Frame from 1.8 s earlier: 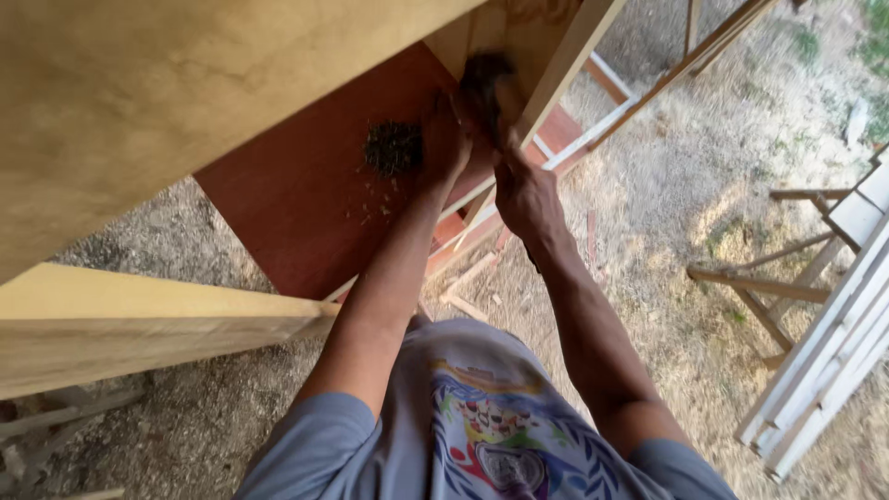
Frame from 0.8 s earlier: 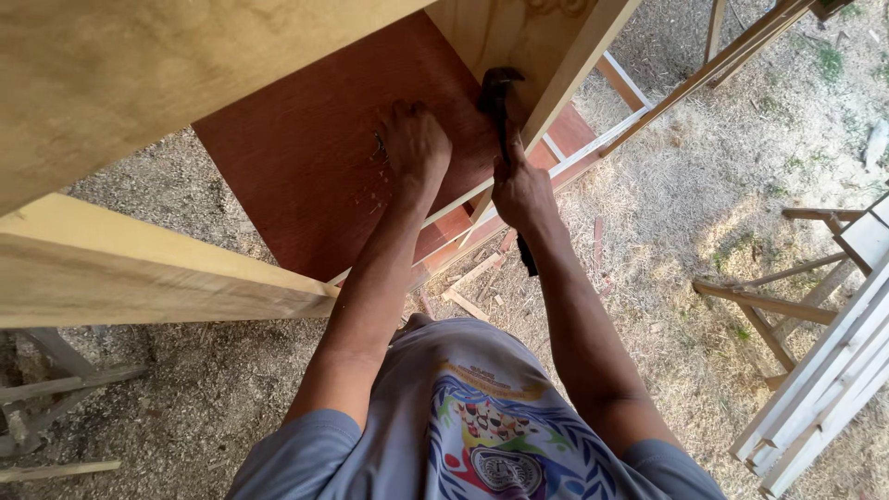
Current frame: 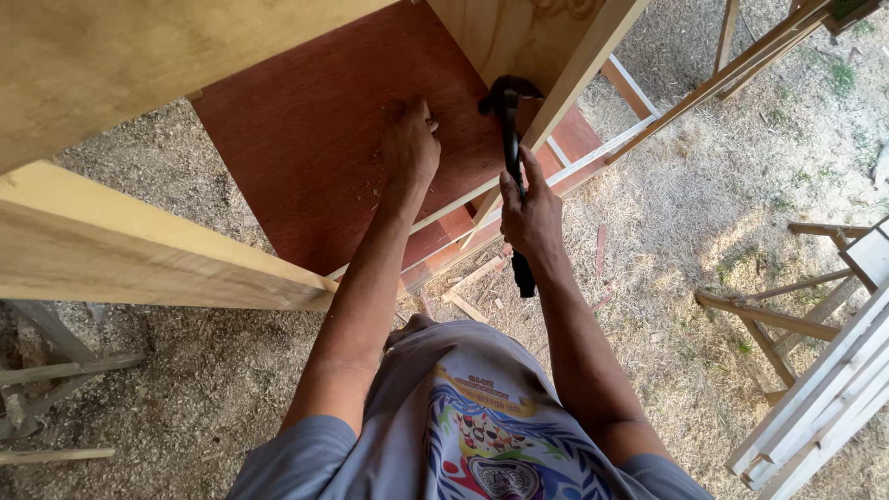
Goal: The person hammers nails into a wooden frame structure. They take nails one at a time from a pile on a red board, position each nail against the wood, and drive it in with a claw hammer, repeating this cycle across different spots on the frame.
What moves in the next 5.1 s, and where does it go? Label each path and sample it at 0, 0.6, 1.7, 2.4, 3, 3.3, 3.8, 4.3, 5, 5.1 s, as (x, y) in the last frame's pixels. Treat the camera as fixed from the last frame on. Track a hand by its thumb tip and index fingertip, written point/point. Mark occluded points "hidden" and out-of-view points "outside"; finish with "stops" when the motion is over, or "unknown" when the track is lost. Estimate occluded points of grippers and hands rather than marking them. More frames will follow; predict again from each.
black claw hammer: (511, 142) (527, 118) (504, 115) (500, 125) (489, 99) (487, 93) (495, 89) (504, 122) (465, 292) (442, 305)
left hand: (424, 123)/(423, 119) (434, 99)/(437, 92) (444, 65)/(444, 58) (444, 71)/(442, 62) (449, 64)/(446, 53) (454, 65)/(449, 52) (461, 68)/(455, 55) (454, 102)/(447, 86) (412, 267)/(416, 262) (387, 286)/(389, 280)
right hand: (505, 173)/(522, 146) (519, 157)/(543, 130) (497, 110)/(499, 87) (499, 122)/(494, 105) (493, 112)/(493, 84) (491, 99)/(492, 69) (497, 95)/(498, 59) (501, 151)/(511, 122) (440, 316)/(445, 301) (419, 330)/(425, 303)

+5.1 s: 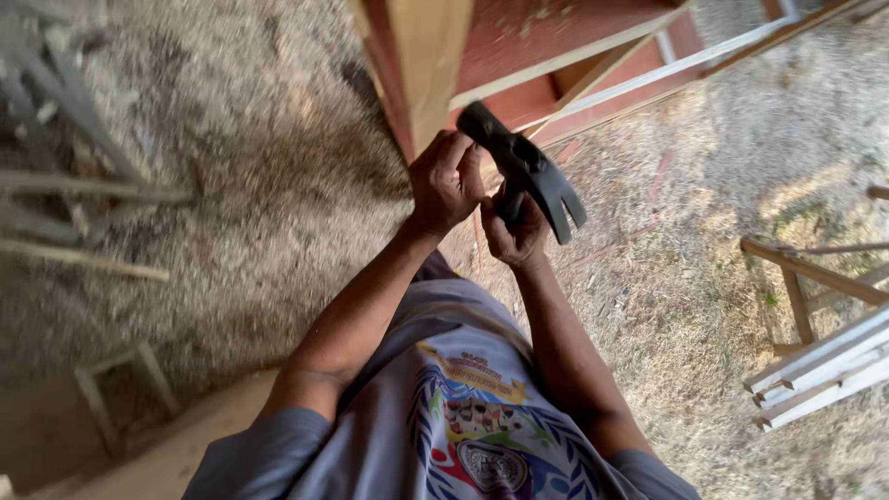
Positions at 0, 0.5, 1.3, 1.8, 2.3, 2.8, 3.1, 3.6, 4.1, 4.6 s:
black claw hammer: (520, 178) (417, 100) outside outside outside outside outside outside outside outside
left hand: (474, 137)/(476, 132) (370, 83)/(368, 71) outside outside outside outside (483, 27)/(508, 18) (493, 22)/(502, 20) (481, 60)/(482, 66) outside
right hand: (488, 202)/(501, 172) (401, 149)/(411, 135) outside outside outside outside outside outside outside outside

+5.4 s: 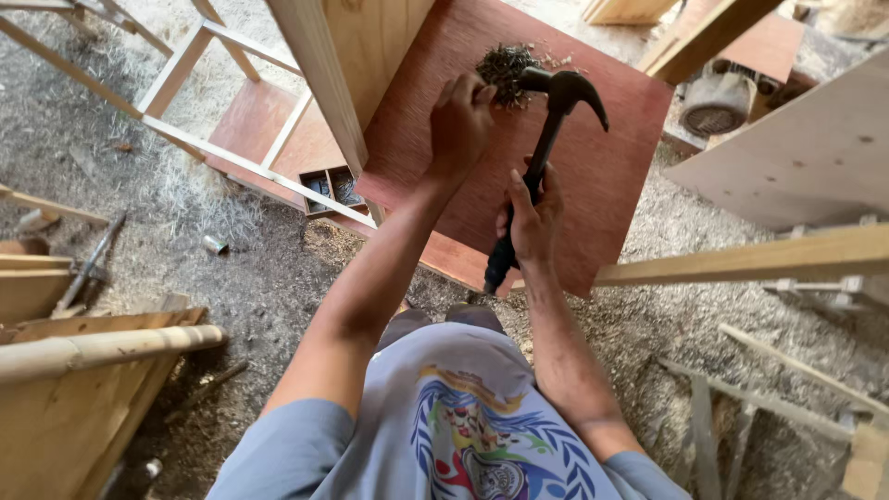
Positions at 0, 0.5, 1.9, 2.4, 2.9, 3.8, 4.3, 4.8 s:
black claw hammer: (545, 146) (442, 142) (414, 139) (421, 133) (421, 128) (417, 134) (424, 128) (440, 109)
left hand: (487, 86)/(480, 89) (384, 123)/(376, 120) (359, 107)/(339, 105) (361, 124)/(346, 114) (369, 128)/(354, 122) (377, 142)/(358, 135) stops
right hand: (516, 173)/(521, 158) (455, 173)/(447, 161) (430, 160)/(420, 154) (437, 155)/(426, 156) (437, 153)/(427, 148) (435, 162)/(427, 158) (449, 164)/(436, 159) (451, 157)/(441, 157)

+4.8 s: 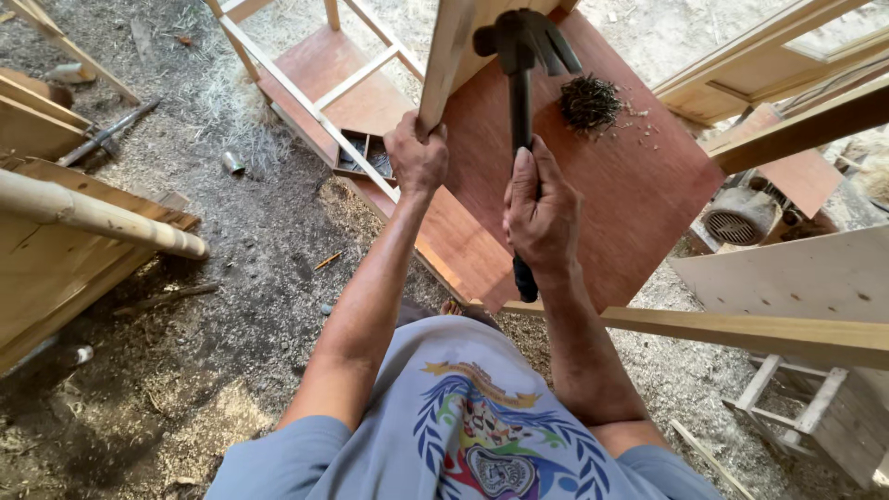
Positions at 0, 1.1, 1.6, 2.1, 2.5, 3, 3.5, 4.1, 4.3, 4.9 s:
black claw hammer: (520, 114) (488, 153) (616, 220) (607, 224) (609, 231) (610, 218) (537, 194) (501, 171) (495, 174) (506, 159)
left hand: (440, 127)/(428, 118) (447, 144)/(434, 122) (592, 129)/(589, 112) (575, 115)/(575, 111) (601, 137)/(605, 128) (616, 139)/(610, 132) (442, 134)/(443, 129) stops
right hand: (512, 160)/(500, 158) (497, 178)/(493, 181) (582, 229)/(584, 233) (577, 235)/(576, 236) (583, 237)/(579, 240) (578, 232)/(580, 230) (521, 222)/(520, 217) (493, 205)/(497, 197) (491, 207)/(498, 197) (502, 201)/(504, 191)

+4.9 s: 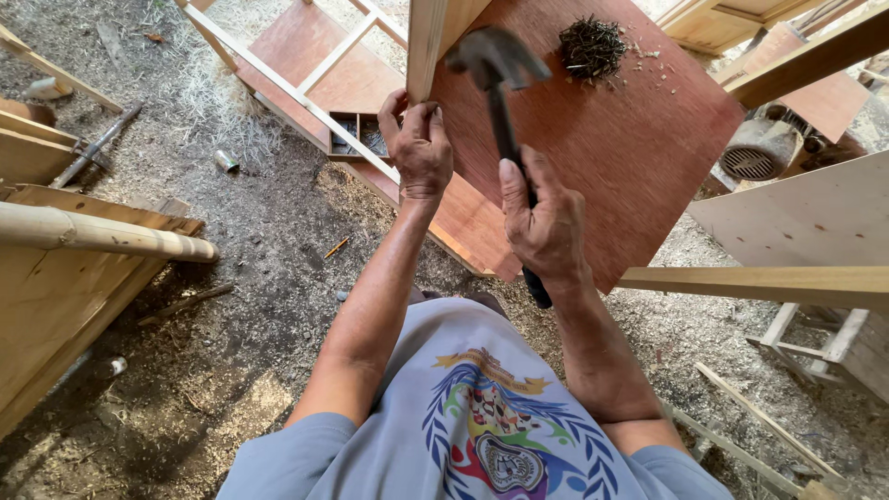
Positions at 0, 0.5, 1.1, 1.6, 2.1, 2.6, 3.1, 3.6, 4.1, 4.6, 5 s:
black claw hammer: (503, 125) (513, 126) (474, 139) (476, 138) (471, 137) (480, 137) (596, 169) (622, 242) (614, 313) (622, 328) (615, 332)
left hand: (436, 110)/(435, 105) (429, 118)/(426, 110) (421, 123)/(409, 112) (376, 71)/(445, 71) (419, 67)/(440, 73) (419, 68)/(446, 67) (503, 133)/(500, 129) (611, 78)/(608, 68) (613, 87)/(607, 85) (615, 144)/(605, 140) (609, 232)/(617, 241)
right hand: (504, 171)/(504, 159) (507, 169)/(506, 160) (478, 167)/(485, 168) (482, 166)/(488, 167) (474, 164)/(484, 167) (483, 155)/(493, 159) (578, 199)/(582, 193) (591, 262)/(596, 264) (576, 318)/(588, 317) (585, 345)/(600, 338) (578, 353)/(590, 344)

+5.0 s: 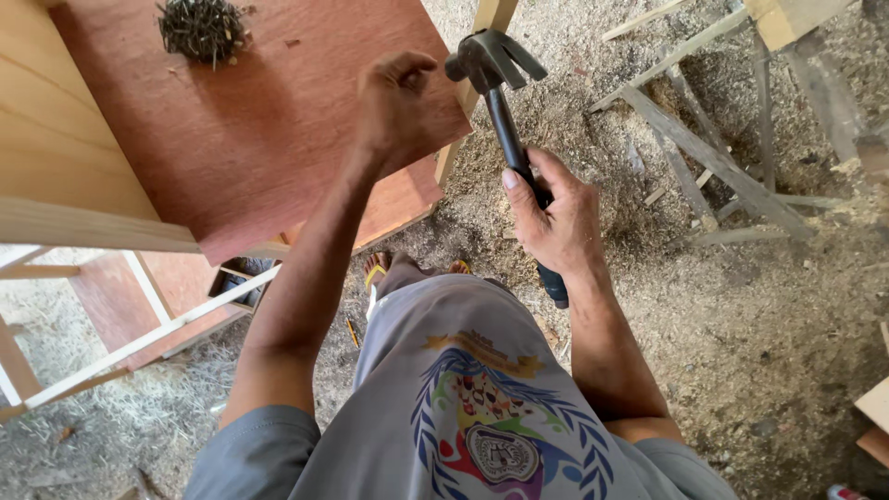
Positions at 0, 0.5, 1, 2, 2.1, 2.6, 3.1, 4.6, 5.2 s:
black claw hammer: (506, 131) (504, 154) (495, 167) (502, 152) (495, 154) (494, 150) (486, 145) (508, 128) (467, 125)
left hand: (413, 77)/(425, 73) (396, 50)/(405, 53) (328, 39)/(333, 32) (457, 112)/(458, 113) (459, 115)/(457, 115) (457, 114)/(457, 118) (421, 145)/(408, 84) (386, 92)/(403, 67) (471, 175)/(488, 166)
right hand: (509, 179)/(508, 159) (503, 201)/(505, 181) (491, 211)/(498, 193) (503, 194)/(505, 182) (501, 192)/(503, 183) (500, 190)/(501, 184) (494, 184)/(496, 174) (506, 175)/(503, 160) (476, 155)/(479, 154)

